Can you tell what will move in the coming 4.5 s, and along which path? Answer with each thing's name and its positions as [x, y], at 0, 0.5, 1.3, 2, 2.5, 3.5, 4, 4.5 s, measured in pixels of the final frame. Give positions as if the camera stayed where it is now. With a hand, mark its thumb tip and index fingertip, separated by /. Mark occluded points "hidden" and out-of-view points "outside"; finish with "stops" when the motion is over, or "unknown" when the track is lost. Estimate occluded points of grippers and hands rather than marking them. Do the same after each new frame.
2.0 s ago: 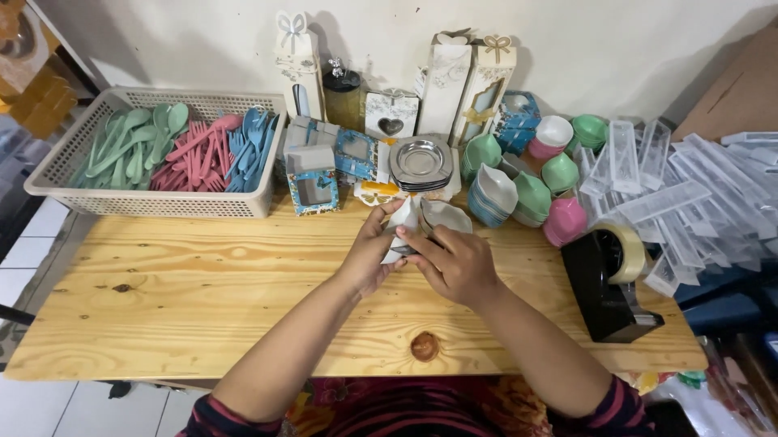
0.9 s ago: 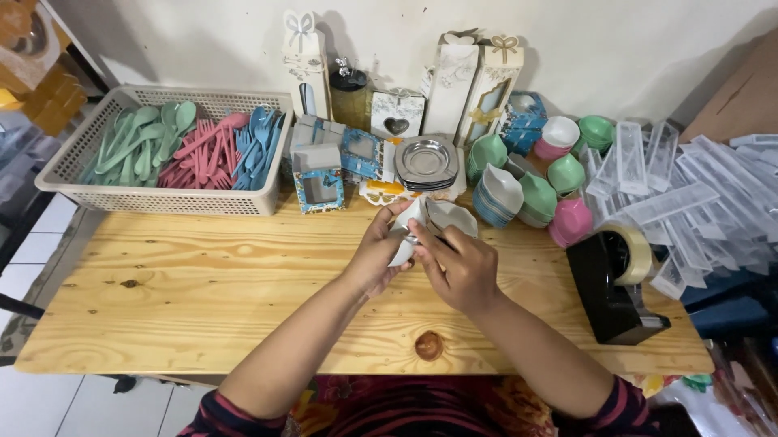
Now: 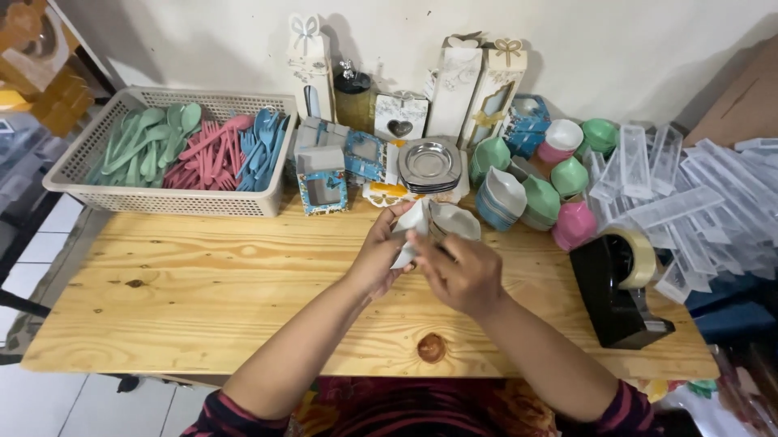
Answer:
small black craft knife: [440, 251] [431, 242] [425, 240] [434, 254] [431, 258] [438, 251] [431, 245] [432, 240]
right hand: [424, 259]/[416, 239] [432, 251]/[423, 228] [429, 249]/[420, 222] [421, 262]/[409, 239] [417, 271]/[408, 252] [425, 260]/[413, 239] [436, 249]/[423, 226] [436, 246]/[423, 219]

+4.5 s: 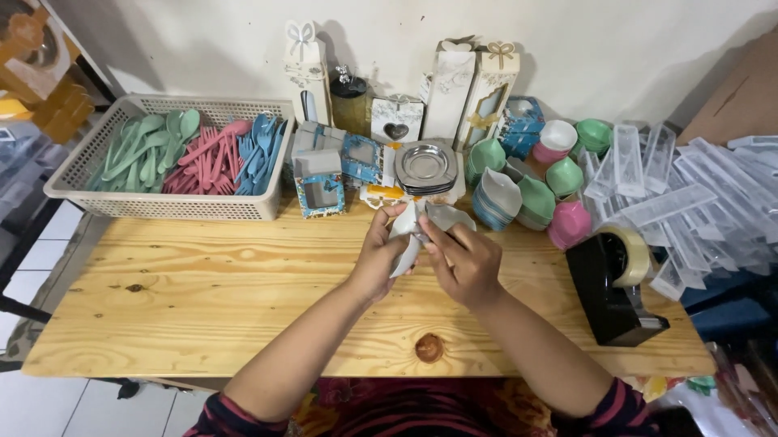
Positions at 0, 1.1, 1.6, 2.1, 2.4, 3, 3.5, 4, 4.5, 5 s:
white leaf-shaped plastic dish: [405, 238] [399, 234] [402, 235] [406, 240] [407, 239] [407, 240] [409, 243] [413, 257] stops
small black craft knife: [428, 240] [421, 239] [425, 233] [427, 236] [426, 245] [426, 249] [430, 244] [433, 265] [431, 259] [442, 268]
left hand: [409, 241]/[407, 211] [404, 238]/[404, 204] [405, 237]/[404, 204] [411, 240]/[406, 208] [411, 240]/[409, 208] [415, 241]/[416, 207] [416, 247]/[418, 213] [424, 262]/[435, 232] [415, 261]/[429, 228] [420, 260]/[429, 235]
right hand: [432, 246]/[418, 220] [428, 245]/[416, 220] [432, 239]/[418, 215] [434, 240]/[422, 214] [431, 249]/[418, 221] [430, 254]/[414, 225] [435, 248]/[417, 221] [440, 271]/[413, 249] [433, 258]/[411, 238] [410, 275]/[418, 264]

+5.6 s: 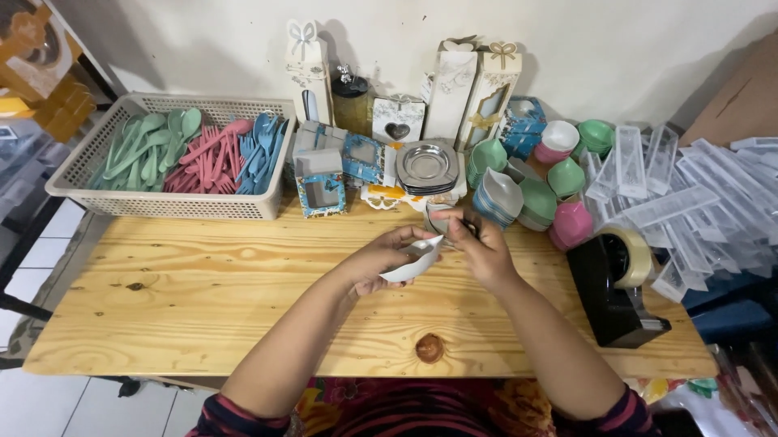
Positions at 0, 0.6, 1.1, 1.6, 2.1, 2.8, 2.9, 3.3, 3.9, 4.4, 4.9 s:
white leaf-shaped plastic dish: [413, 261] [412, 270] [419, 233] [412, 230] [404, 227] [404, 229] [404, 229] [407, 231] [409, 233] stops
small black craft knife: [467, 226] [454, 248] [468, 238] [455, 241] [433, 240] [427, 235] [427, 239] [432, 235] [427, 249] [427, 246] [425, 252]
left hand: [420, 261]/[434, 240] [426, 258]/[433, 254] [370, 195]/[426, 220] [436, 258]/[417, 191] [418, 254]/[411, 195] [413, 260]/[415, 198] [412, 260]/[416, 198] [416, 265]/[418, 202] [416, 265]/[420, 201] [416, 269]/[421, 207] [420, 271]/[425, 210]
right hand: [453, 220]/[434, 214] [427, 246]/[430, 254] [442, 233]/[441, 238] [434, 234]/[425, 237] [434, 242]/[413, 217] [436, 241]/[420, 227] [434, 244]/[416, 228] [433, 239]/[421, 223] [429, 249]/[414, 227] [429, 249]/[416, 229] [430, 255]/[416, 236]

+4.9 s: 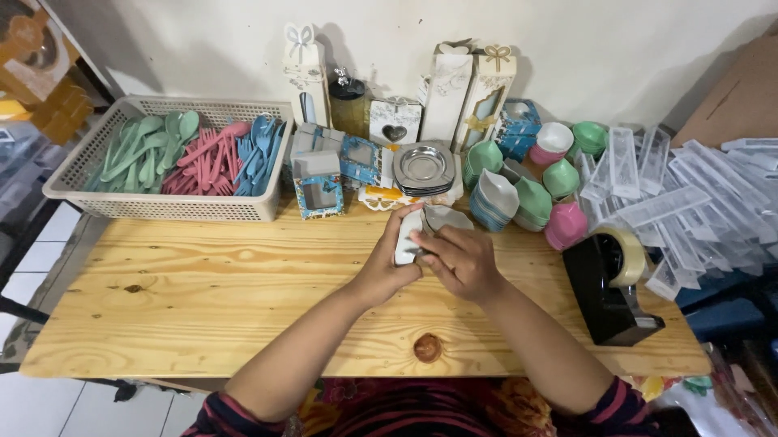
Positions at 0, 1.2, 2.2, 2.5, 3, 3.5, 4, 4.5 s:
white leaf-shaped plastic dish: [408, 237] [415, 246] [415, 238] [417, 239] [423, 247] [419, 242] [413, 240] [413, 243]
small black craft knife: [422, 251] [443, 260] [449, 250] [460, 241] [461, 236] [458, 242] [437, 241] [438, 239]
left hand: [417, 271]/[422, 211] [420, 277]/[424, 219] [436, 278]/[416, 208] [441, 280]/[417, 205] [427, 285]/[426, 214] [422, 279]/[422, 212] stops
right hand: [428, 255]/[413, 236] [433, 285]/[420, 227] [419, 255]/[433, 244] [442, 226]/[433, 231] [446, 228]/[445, 241] [436, 234]/[436, 244] [440, 247]/[424, 216] [440, 237]/[420, 217]

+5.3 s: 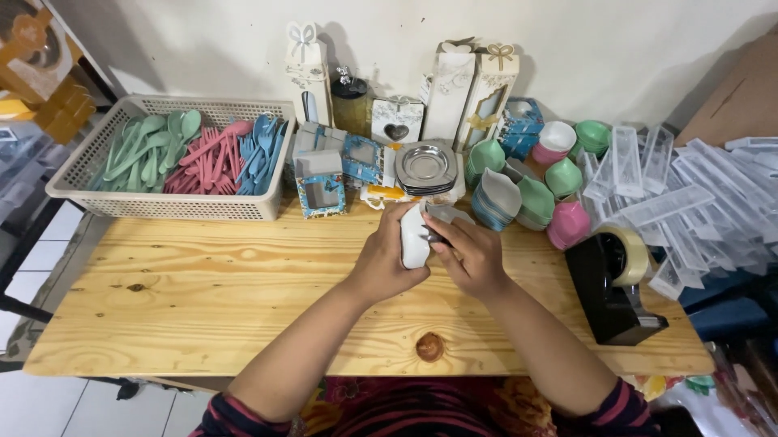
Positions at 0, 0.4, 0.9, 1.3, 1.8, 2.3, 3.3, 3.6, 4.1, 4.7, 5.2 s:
white leaf-shaped plastic dish: [415, 237] [418, 238] [420, 240] [414, 234] [410, 232] [396, 224] [410, 225] [410, 221] [414, 225] [413, 231] [414, 232]
small black craft knife: [436, 239] [460, 235] [468, 238] [454, 246] [448, 251] [449, 246] [426, 233] [422, 234] stops
left hand: [421, 266]/[416, 206] [422, 268]/[418, 209] [420, 268]/[421, 210] [420, 264]/[413, 203] [425, 258]/[406, 200] [407, 214]/[386, 199] [418, 252]/[422, 200] [418, 244]/[430, 210] [421, 245]/[432, 220] [423, 246]/[432, 226] [426, 245]/[431, 232]
right hand: [436, 245]/[423, 217] [442, 245]/[443, 217] [449, 225]/[442, 228] [431, 243]/[431, 239] [427, 243]/[428, 247] [423, 244]/[423, 239] [424, 241]/[419, 215] [422, 241]/[416, 216] [426, 243]/[415, 220] [429, 241]/[418, 221] [430, 246]/[419, 227]

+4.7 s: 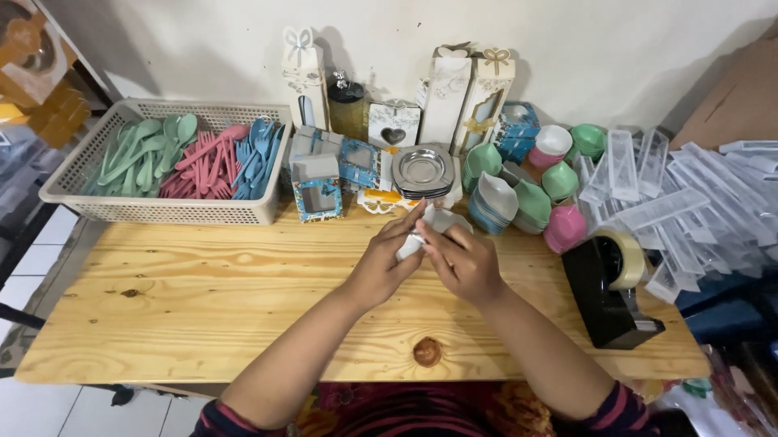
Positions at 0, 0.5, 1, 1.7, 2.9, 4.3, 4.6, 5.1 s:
white leaf-shaped plastic dish: [413, 237] [414, 237] [414, 238] [415, 240] [421, 243] [426, 247] stops
small black craft knife: [423, 242] [421, 246] [422, 246] [427, 242] [444, 233] [454, 230] [460, 240] [458, 234]
left hand: [423, 252]/[432, 232] [426, 251]/[431, 238] [427, 251]/[431, 236] [425, 250]/[428, 242] [433, 251]/[432, 247] [435, 257]/[445, 244] [438, 266]/[447, 255] [436, 267]/[447, 253]
right hand: [429, 247]/[418, 227] [430, 252]/[418, 232] [427, 252]/[418, 233] [430, 247]/[421, 227] [447, 236]/[438, 216] [458, 232]/[444, 213] [452, 241]/[443, 217] [464, 232]/[444, 216]

